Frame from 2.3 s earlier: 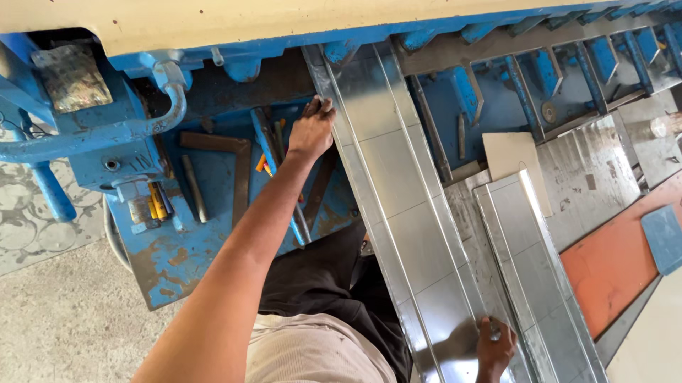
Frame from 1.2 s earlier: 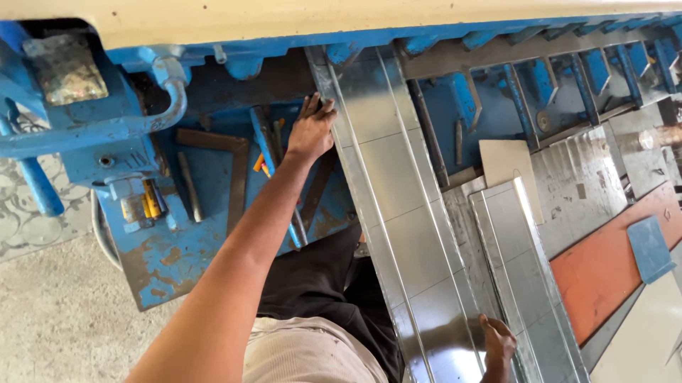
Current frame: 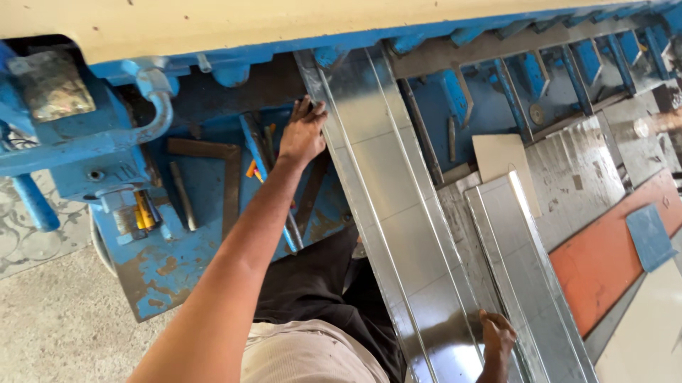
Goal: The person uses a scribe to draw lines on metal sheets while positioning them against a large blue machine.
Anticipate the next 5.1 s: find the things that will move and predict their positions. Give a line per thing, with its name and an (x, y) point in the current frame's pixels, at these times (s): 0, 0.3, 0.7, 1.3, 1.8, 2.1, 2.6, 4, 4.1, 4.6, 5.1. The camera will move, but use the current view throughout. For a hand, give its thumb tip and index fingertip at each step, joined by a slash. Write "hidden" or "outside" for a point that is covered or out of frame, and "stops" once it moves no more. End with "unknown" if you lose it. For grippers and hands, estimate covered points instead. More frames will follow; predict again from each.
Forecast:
long ribbed metal sheet: (403, 213) (403, 208) (405, 211) (405, 213) (404, 209) (402, 209) (402, 214) (403, 233) (404, 231) (400, 218) (400, 218)

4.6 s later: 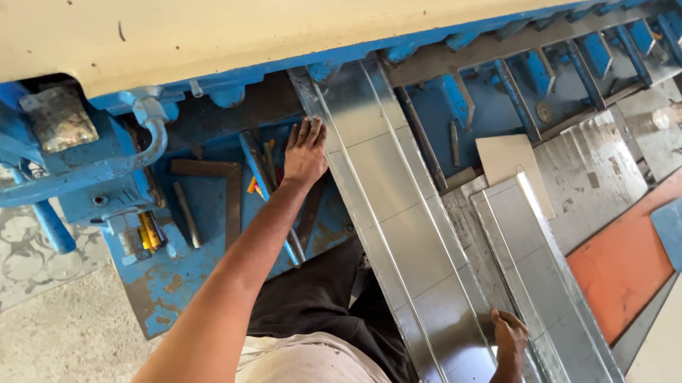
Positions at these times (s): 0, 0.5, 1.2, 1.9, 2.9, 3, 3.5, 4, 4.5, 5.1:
left hand: (319, 146)/(322, 125) (319, 140)/(324, 120) (320, 140)/(325, 120) (324, 156)/(329, 129) (326, 163)/(330, 128) (324, 162)/(330, 126) (325, 159)/(330, 124) (321, 163)/(328, 126) (322, 162)/(328, 127) (328, 163)/(331, 126)

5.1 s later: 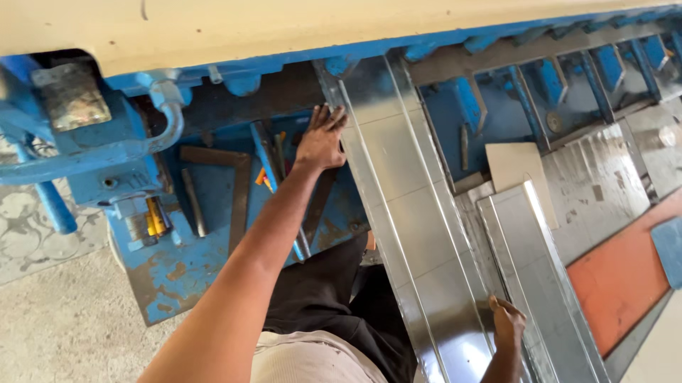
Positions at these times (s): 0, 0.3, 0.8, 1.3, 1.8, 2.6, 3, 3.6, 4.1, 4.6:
long ribbed metal sheet: (419, 218) (420, 219) (418, 234) (422, 242) (427, 254) (417, 251) (410, 250) (402, 216) (390, 214) (385, 202)
left hand: (339, 153)/(345, 115) (339, 150)/(346, 115) (337, 162)/(342, 124) (339, 155)/(346, 116) (336, 159)/(342, 119) (368, 241)/(359, 230) (363, 227)/(355, 225) (355, 213)/(353, 220) (332, 173)/(330, 180) (311, 116)/(314, 117)
right hand: (492, 295)/(494, 293) (490, 300)/(491, 299) (495, 301)/(495, 302) (488, 299)/(488, 300) (489, 301)/(491, 301) outside (452, 297)/(478, 288) (426, 197)/(439, 193) (414, 173)/(422, 174) (421, 167)/(425, 180)

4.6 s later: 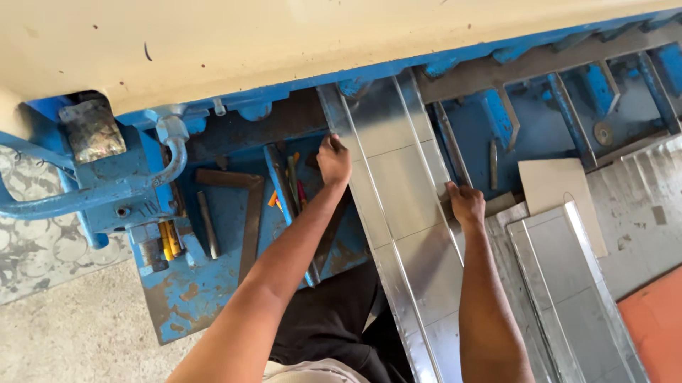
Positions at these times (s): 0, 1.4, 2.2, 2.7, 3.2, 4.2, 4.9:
long ribbed metal sheet: (410, 218) (410, 221) (409, 223) (413, 221) (411, 222) (424, 228) (426, 224)
left hand: (335, 134)/(337, 134) (332, 124)/(336, 126) (330, 124)/(335, 132) (333, 124)/(337, 128) (332, 123)/(336, 126) (373, 217)/(380, 229) (353, 160)/(357, 171)
right hand: (449, 182)/(454, 194) (447, 173)/(452, 180) (446, 170)/(453, 178) (449, 169)/(455, 177) (448, 169)/(454, 177) (481, 238)/(487, 254) (473, 221)/(485, 240)

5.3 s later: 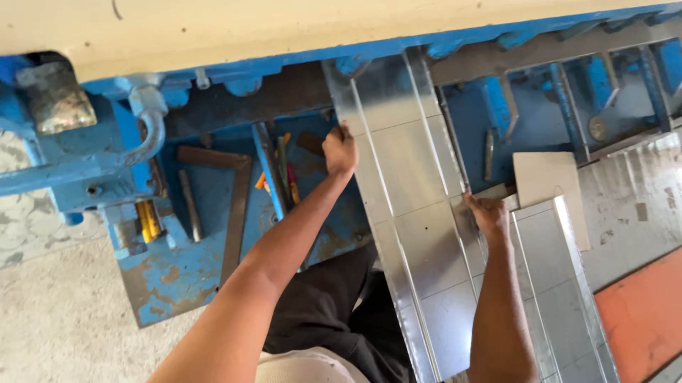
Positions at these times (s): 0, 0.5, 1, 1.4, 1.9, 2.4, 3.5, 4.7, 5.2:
left hand: (344, 119)/(347, 130) (341, 118)/(339, 119) (335, 105)/(338, 107) (336, 107)/(339, 105) (336, 103)/(338, 104) (337, 104)/(339, 105) (342, 101)/(341, 100) (335, 102)/(337, 106) (335, 112)/(335, 113)

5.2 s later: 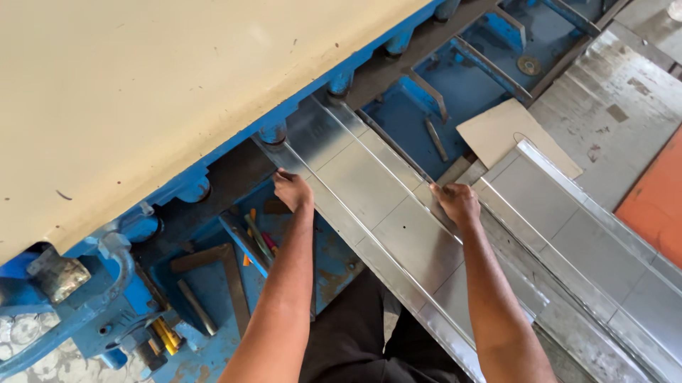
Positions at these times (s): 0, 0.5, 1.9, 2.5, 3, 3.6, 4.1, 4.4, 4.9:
long ribbed metal sheet: (392, 223) (391, 222) (365, 200) (366, 189) (362, 188) (358, 193) stops
left hand: (281, 171)/(285, 171) (280, 170)/(284, 172) (314, 201)/(320, 209) (280, 155)/(287, 165) stops
right hand: (431, 187)/(442, 200) (428, 185)/(438, 198) (437, 202)/(452, 209) (430, 189)/(444, 196) (429, 188)/(441, 197) (428, 191)/(441, 199) (426, 193)/(438, 204) (424, 193)/(438, 203) (427, 192)/(440, 199)

